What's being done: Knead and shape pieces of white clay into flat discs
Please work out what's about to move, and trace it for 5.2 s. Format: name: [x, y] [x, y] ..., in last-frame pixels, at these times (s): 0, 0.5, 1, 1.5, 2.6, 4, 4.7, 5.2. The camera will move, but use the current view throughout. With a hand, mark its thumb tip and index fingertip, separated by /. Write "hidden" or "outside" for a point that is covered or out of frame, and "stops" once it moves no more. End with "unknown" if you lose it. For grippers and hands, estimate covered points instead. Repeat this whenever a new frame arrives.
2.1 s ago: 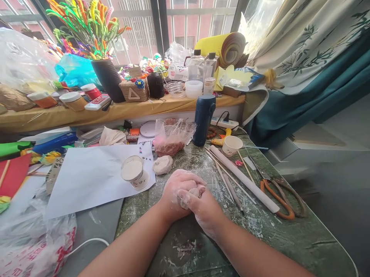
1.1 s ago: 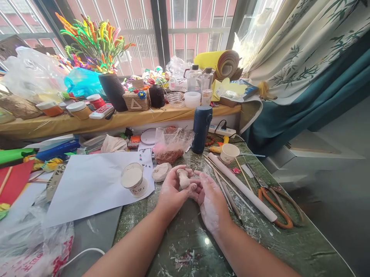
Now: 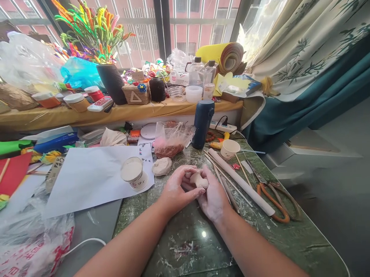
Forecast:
lump of white clay: [200, 182] [206, 187] [202, 187] hidden [178, 179] hidden [204, 207] [183, 180]
left hand: [203, 191]/[198, 174] [191, 177]/[195, 176] [191, 179]/[195, 175] [193, 183]/[199, 174] [173, 171]/[182, 170] [201, 191]/[197, 195] [177, 170]/[184, 174] [196, 184]/[195, 173]
right hand: [204, 164]/[193, 170] [209, 161]/[207, 181] [204, 162]/[199, 181] [205, 164]/[184, 168] [194, 169]/[181, 171] [196, 169]/[185, 173] [193, 177]/[194, 186] [206, 166]/[184, 168]

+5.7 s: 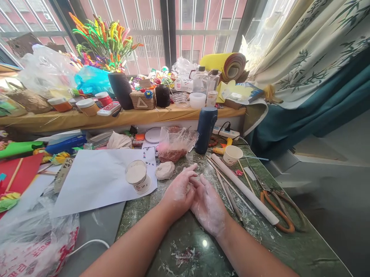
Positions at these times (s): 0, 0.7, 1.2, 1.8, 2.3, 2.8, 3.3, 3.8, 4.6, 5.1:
lump of white clay: [192, 190] [199, 199] [204, 199] [209, 199] [185, 183] [190, 187] [189, 186] [208, 204] [210, 190] [211, 182]
left hand: [191, 191]/[199, 178] [196, 190]/[200, 181] [187, 177]/[187, 189] [186, 182]/[191, 173] [192, 181]/[192, 173] [199, 191]/[200, 175] [194, 188]/[196, 172] [190, 182]/[192, 172] [181, 170]/[184, 182] [187, 180]/[195, 175]
right hand: [198, 174]/[187, 175] [203, 172]/[201, 189] [195, 175]/[178, 180] [205, 170]/[205, 191] [207, 170]/[187, 168] [207, 168]/[191, 166] [197, 173]/[186, 180] [204, 173]/[210, 196] [197, 172]/[179, 178] [211, 167]/[213, 185]

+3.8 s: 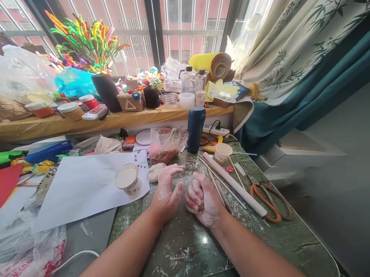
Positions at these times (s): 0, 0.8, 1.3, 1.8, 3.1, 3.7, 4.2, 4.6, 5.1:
lump of white clay: [199, 204] [201, 190] [202, 182] [187, 173] [203, 200] [174, 185] [171, 212] [187, 179] [175, 195]
left hand: [181, 183]/[183, 173] [172, 172]/[176, 184] [178, 181]/[186, 176] [186, 182]/[181, 166] [176, 179]/[181, 174] [185, 181]/[181, 172] [166, 167]/[171, 175] [158, 166]/[165, 172] [166, 168]/[169, 175]
right hand: [194, 173]/[201, 196] [188, 173]/[171, 180] [202, 167]/[204, 185] [211, 170]/[198, 165] [204, 168]/[205, 191] [198, 170]/[190, 172] [166, 224]/[167, 209] [182, 190]/[178, 173] [177, 203]/[168, 194]

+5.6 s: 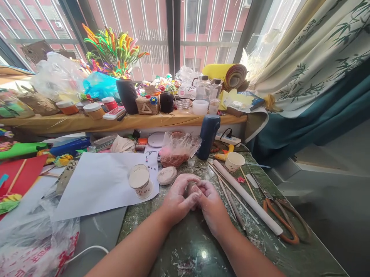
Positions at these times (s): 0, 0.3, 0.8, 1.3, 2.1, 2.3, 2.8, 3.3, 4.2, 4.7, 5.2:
lump of white clay: [193, 190] [197, 195] [179, 179] [178, 177] [182, 178] [181, 183] [183, 185] [183, 183] [182, 182] [181, 180] [208, 208]
left hand: [198, 193]/[201, 184] [210, 209]/[209, 186] [177, 170]/[187, 179] [168, 166]/[183, 171] [177, 170]/[185, 171] [178, 171]/[186, 173] [181, 173]/[185, 178] [179, 172]/[188, 174] [177, 173]/[186, 173] [178, 170]/[185, 171] [213, 221]/[216, 202]
right hand: [194, 185]/[193, 185] [203, 182]/[196, 179] [226, 165]/[225, 160] [223, 165]/[230, 171] [178, 212]/[174, 186] [179, 216]/[175, 191] [223, 157]/[228, 165] [204, 177]/[200, 170] [186, 221]/[176, 196] [177, 227]/[174, 199] [212, 184]/[206, 192]

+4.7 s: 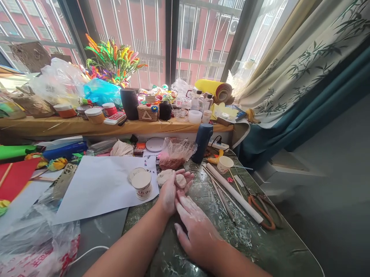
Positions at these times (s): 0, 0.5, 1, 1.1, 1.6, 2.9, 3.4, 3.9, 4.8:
lump of white clay: [180, 181] [206, 202] [193, 192] hidden hidden [188, 187] [198, 198] [195, 196] [190, 190]
left hand: [177, 172]/[184, 172] [211, 212]/[213, 196] [199, 191]/[198, 186] [199, 190]/[198, 187] [192, 182]/[188, 197] [189, 181]/[185, 178] [204, 206]/[204, 184] [178, 169]/[186, 172] [201, 187]/[195, 185]
right hand: [179, 223]/[175, 198] [208, 183]/[203, 190] [208, 183]/[193, 193] [209, 185]/[184, 189] [201, 191]/[189, 196] [206, 185]/[201, 181] [204, 183]/[200, 188] unknown

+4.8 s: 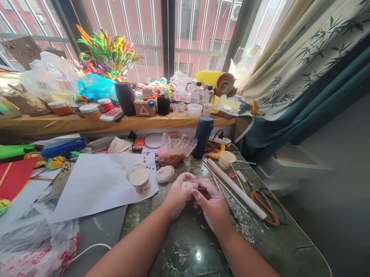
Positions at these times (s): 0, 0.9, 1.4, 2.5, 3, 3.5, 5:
left hand: [200, 184]/[195, 181] [200, 183]/[194, 180] [199, 186]/[195, 181] [193, 177]/[194, 178] [199, 182]/[195, 182] [200, 190]/[200, 184] [201, 183]/[198, 185]
right hand: [195, 191]/[193, 183] [200, 188]/[196, 184] [200, 189]/[194, 189] [193, 192]/[197, 176] [193, 191]/[190, 179] [196, 183]/[192, 180] [205, 179]/[196, 178]

